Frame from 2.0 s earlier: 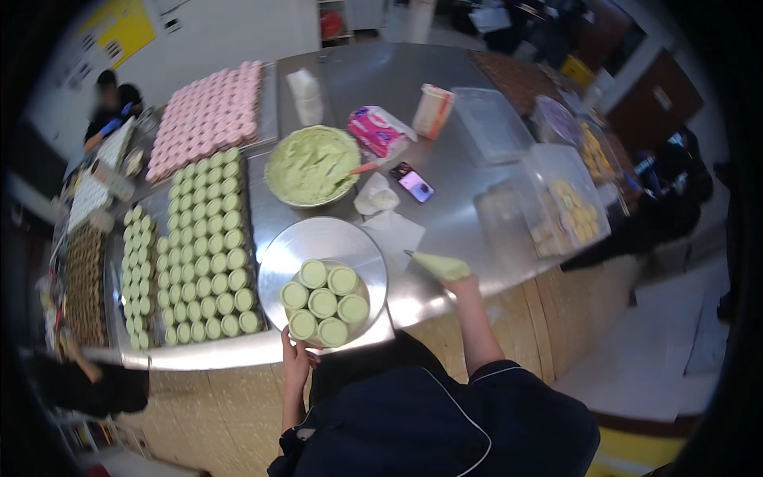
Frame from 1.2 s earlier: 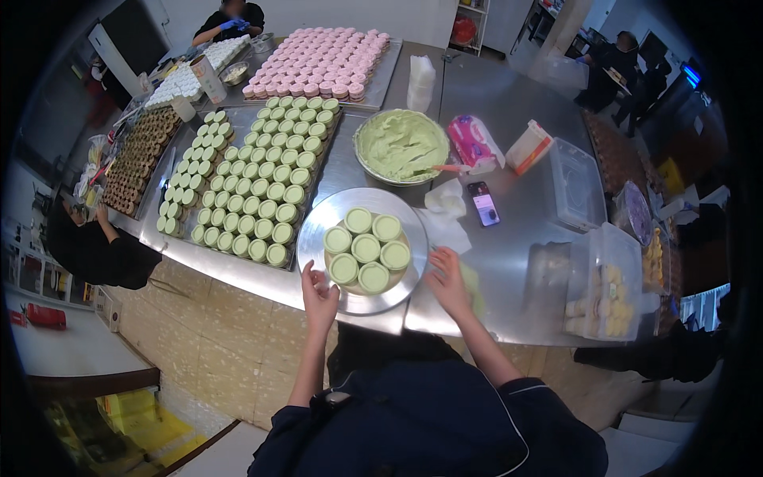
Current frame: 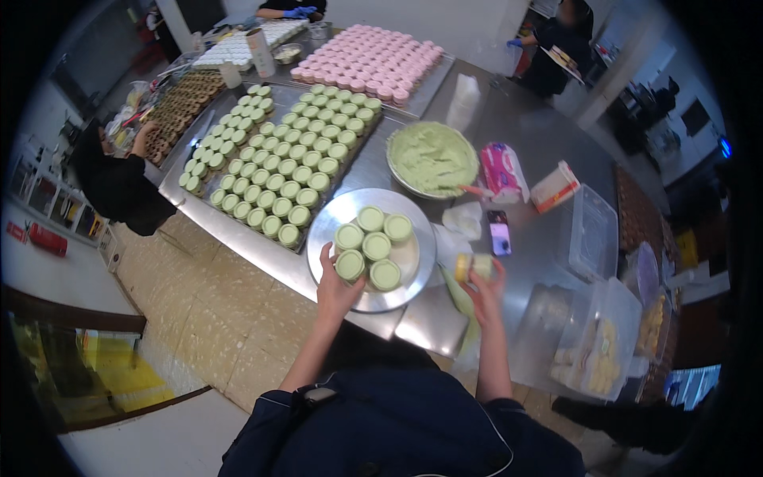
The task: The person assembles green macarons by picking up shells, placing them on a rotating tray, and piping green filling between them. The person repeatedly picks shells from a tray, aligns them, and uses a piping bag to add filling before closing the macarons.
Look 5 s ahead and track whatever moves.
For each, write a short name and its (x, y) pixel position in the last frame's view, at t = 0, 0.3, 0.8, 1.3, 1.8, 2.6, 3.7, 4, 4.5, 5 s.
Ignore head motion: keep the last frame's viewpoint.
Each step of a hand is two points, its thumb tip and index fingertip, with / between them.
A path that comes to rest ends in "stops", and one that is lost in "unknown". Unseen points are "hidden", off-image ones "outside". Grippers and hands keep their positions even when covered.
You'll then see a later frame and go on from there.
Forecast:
green cream dessert cup: (475, 267) (497, 276) (503, 255) (439, 274) (412, 246) (285, 85) (287, 114) stops
green cream dessert cup: (349, 265) (321, 268) (222, 159) (273, 104) (284, 127) (277, 122) stops
green cream dessert cup: (385, 274) (385, 274) (385, 274) (385, 274) (385, 274) (385, 274) (385, 274) (385, 274) (385, 274) (342, 262)
green cream dessert cup: (398, 227) (398, 227) (398, 227) (398, 227) (398, 227) (398, 227) (398, 227) (398, 227) (398, 227) (394, 270)
left hand: (363, 276)/(327, 244) (332, 278)/(296, 254) (231, 175)/(219, 161) (282, 115)/(278, 103) (288, 141)/(288, 122) (229, 150)/(231, 136) (207, 188)/(209, 183) (215, 175)/(217, 170) (281, 211)/(293, 200) (339, 280)/(350, 244)
right hand: (471, 274)/(493, 259) (498, 286)/(519, 273) (516, 276)/(542, 273) (446, 296)/(477, 301) (409, 255)/(450, 267) (294, 101)/(308, 89) (279, 115)/(288, 107) (296, 83)/(301, 72) (411, 292)/(438, 277) (382, 280)/(430, 262)

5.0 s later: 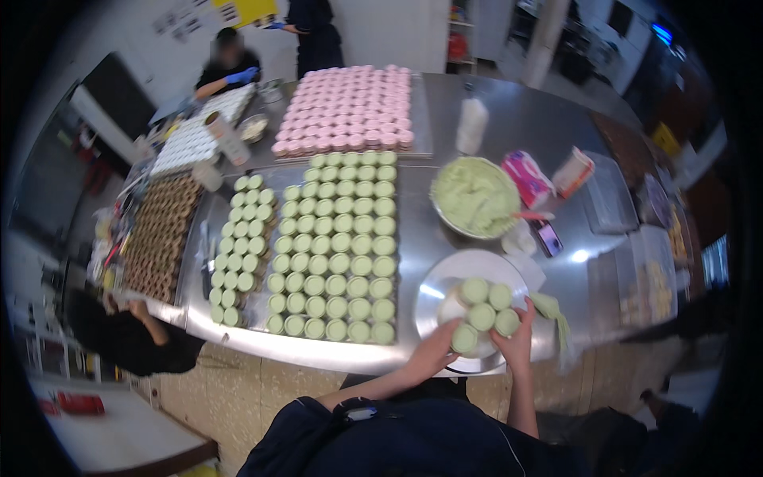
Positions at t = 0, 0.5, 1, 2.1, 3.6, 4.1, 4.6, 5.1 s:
green cream dessert cup: (464, 339) (436, 326) (247, 192) (309, 184) (298, 185) stops
green cream dessert cup: (507, 322) (569, 330) (531, 318) (486, 355) (318, 169) (305, 171) stops
left hand: (461, 353)/(459, 318) (455, 341)/(438, 301) (265, 203)/(253, 187) (315, 175)/(308, 179) (235, 321)/(234, 318) (241, 310)/(241, 307) (291, 315)/(293, 311) (403, 334)/(401, 296)
right hand: (492, 331)/(527, 298) (571, 329)/(597, 321) (538, 323)/(566, 319) (484, 355)/(523, 358) (313, 173)/(317, 166) (317, 169)/(313, 159) (526, 338)/(547, 322) (460, 317)/(501, 313)

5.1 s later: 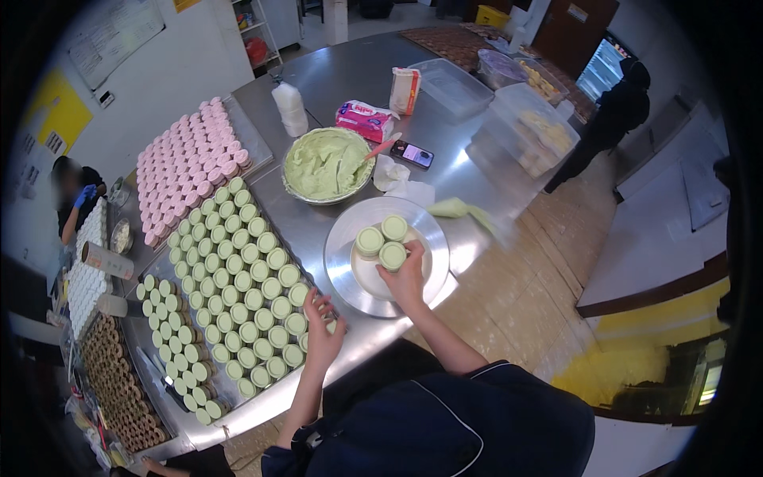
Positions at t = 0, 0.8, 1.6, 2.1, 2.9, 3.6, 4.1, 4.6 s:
green cream dessert cup: (370, 241) (340, 257) (228, 401) (238, 394) stops
green cream dessert cup: (392, 255) (463, 271) (333, 281) (254, 346) (225, 375) stops
left hand: (342, 318)/(315, 289) (353, 260)/(307, 241) (246, 396)/(218, 388) (260, 395)/(230, 381) (261, 424)/(241, 417) (240, 422)/(227, 415) (223, 372)/(199, 364) (205, 382)/(185, 379)
right hand: (380, 270)/(411, 242) (460, 276)/(488, 254) (341, 283)/(363, 243) (266, 351)/(262, 309) (236, 374)/(223, 379) (233, 378)/(221, 383) (278, 329)/(269, 316) (405, 270)/(433, 243)

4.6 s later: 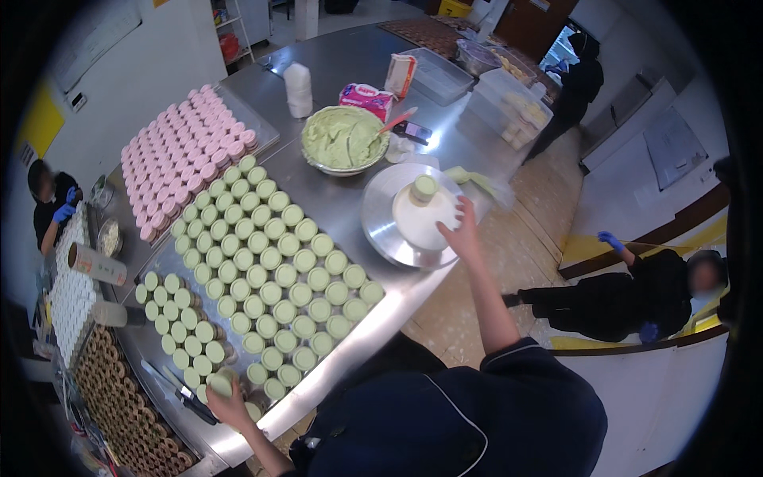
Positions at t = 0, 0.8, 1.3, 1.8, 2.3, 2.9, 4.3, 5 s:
green cream dessert cup: (423, 190) (453, 191) (489, 197) (311, 283) (233, 360) (244, 356) stops
green cream dessert cup: (222, 384) (395, 212) (411, 195) stops
green cream dessert cup: (216, 352) (216, 352) (216, 352) (216, 352) (216, 352) (216, 352) (205, 333) (407, 256)
left hand: (234, 382)/(209, 385) (402, 225)/(385, 201) (417, 213)/(397, 177) (297, 382)/(282, 376) (281, 449)/(271, 448) (272, 445)/(267, 443) (240, 416)/(228, 412) (224, 328)/(196, 328)
right hand: (437, 224)/(460, 197) (450, 196)/(465, 178) (487, 200)/(498, 179) (324, 291)/(302, 263) (252, 355)/(230, 363) (255, 349)/(246, 360) (213, 333)/(204, 304) (420, 253)/(418, 238)

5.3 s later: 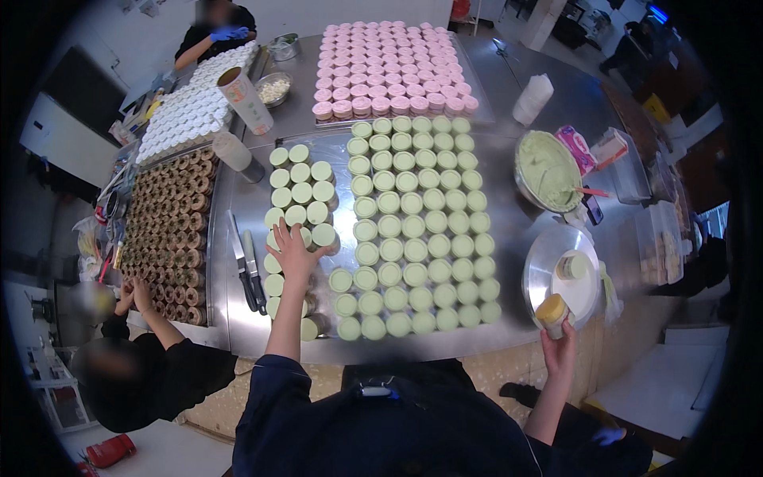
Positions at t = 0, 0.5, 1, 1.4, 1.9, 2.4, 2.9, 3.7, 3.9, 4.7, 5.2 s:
green cream dessert cup: (553, 315) (549, 306) (558, 324) (561, 327) (582, 336) (599, 274) (583, 259) stops
green cream dessert cup: (323, 235) (324, 235) (324, 235) (322, 235) (320, 233) (359, 255) (561, 303) (572, 295) (576, 302) stops
green cream dessert cup: hidden hidden hidden hidden hidden hidden hidden hidden hidden (297, 243) (321, 211)
left hand: (326, 251)/(298, 226) (336, 249)/(307, 222) (334, 243)/(309, 214) (332, 244)/(305, 213) (326, 241)/(303, 209) (361, 263)/(315, 236) (541, 311)/(537, 270) (554, 310)/(541, 273) (547, 320)/(543, 293) (366, 386)/(370, 397) (336, 414)/(337, 411)
right hand: (565, 321)/(564, 308) (562, 312)/(560, 298) (570, 331)/(568, 319) (573, 333)/(569, 322) (584, 342)/(583, 332) (582, 275)/(604, 262) (567, 274)/(585, 254) (558, 306)/(566, 285) (574, 301)/(582, 281) (391, 250)/(391, 215) (321, 222)/(337, 201)

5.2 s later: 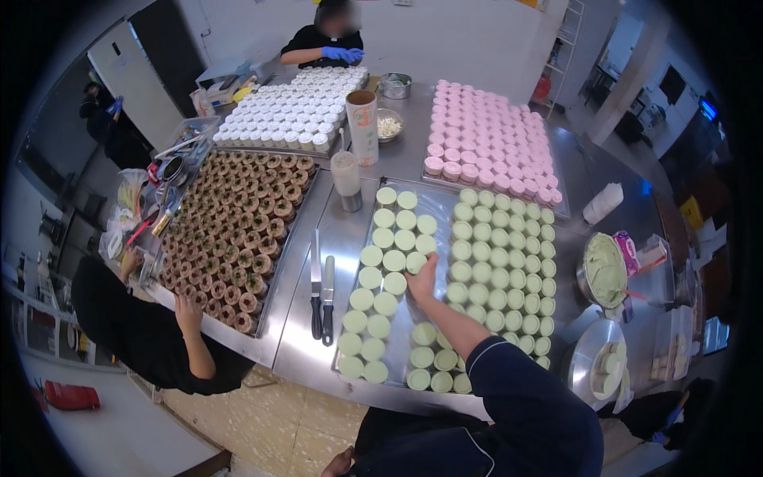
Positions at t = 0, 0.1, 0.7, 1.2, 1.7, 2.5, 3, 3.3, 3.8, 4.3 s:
green cream dessert cup: (416, 262) (418, 262) (440, 381) (356, 416) (296, 440) (327, 366) (400, 375) (432, 387) (533, 342) (560, 353)
small black-handled offset spatula: (328, 299) (328, 299) (328, 299) (328, 299) (330, 281) (556, 264) (603, 284) (592, 278) (607, 327) (598, 371)
left hand: (356, 454)/(355, 450) (354, 450)/(353, 445) (404, 361)/(428, 352) (335, 411)/(348, 399) (286, 440)/(293, 428) (315, 361)/(331, 352) (389, 369)/(403, 358) (424, 384)/(435, 373) (507, 335)/(518, 327) (531, 338)/(552, 330)
right hand: (405, 271)/(426, 256) (407, 270)/(431, 255) (432, 391)/(452, 348) (367, 354)/(361, 330) (326, 295)/(330, 290) (559, 303)/(566, 290) (614, 292)/(612, 288) (601, 287)/(598, 285) (614, 346)/(616, 336) (611, 380)/(614, 375)

